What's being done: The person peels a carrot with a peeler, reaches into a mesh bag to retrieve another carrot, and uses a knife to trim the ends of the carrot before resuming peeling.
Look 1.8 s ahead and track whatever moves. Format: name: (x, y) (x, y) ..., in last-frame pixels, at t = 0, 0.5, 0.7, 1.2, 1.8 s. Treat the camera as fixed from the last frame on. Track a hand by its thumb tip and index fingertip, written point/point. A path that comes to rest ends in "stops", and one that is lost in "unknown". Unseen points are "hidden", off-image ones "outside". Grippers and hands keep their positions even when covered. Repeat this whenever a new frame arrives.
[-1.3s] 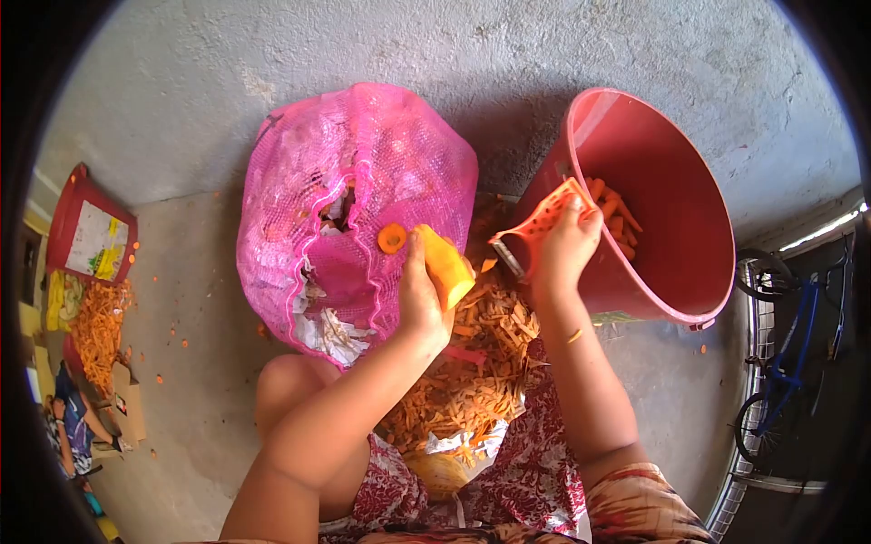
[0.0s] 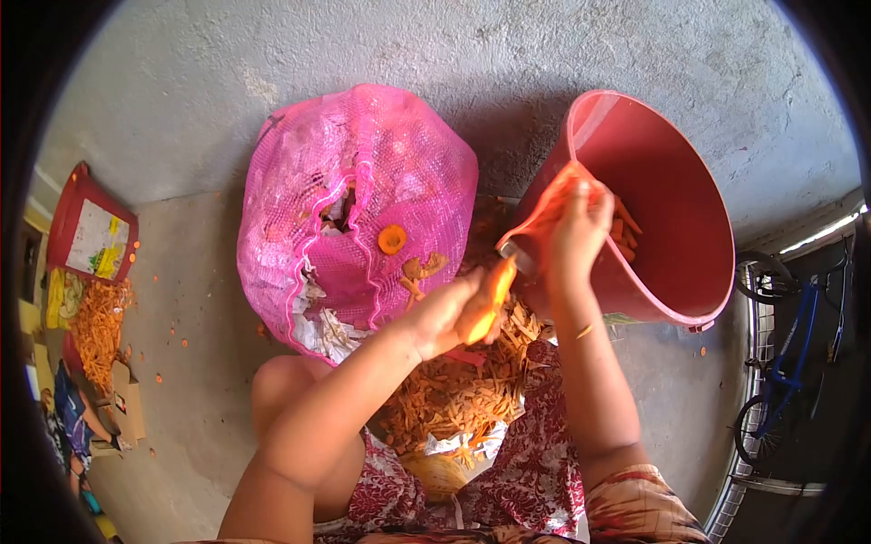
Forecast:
orange plastic peeler with grater: (547, 218) (503, 254) (499, 255) (544, 232) (527, 229)
left hand: (485, 273)/(509, 287) (474, 253)/(506, 260) (473, 255)/(504, 260) (468, 267)/(495, 274) (474, 261)/(505, 272)
right hand: (580, 180)/(573, 185) (528, 206)/(527, 197) (519, 208)/(520, 199) (579, 188)/(582, 186) (560, 193)/(560, 193)

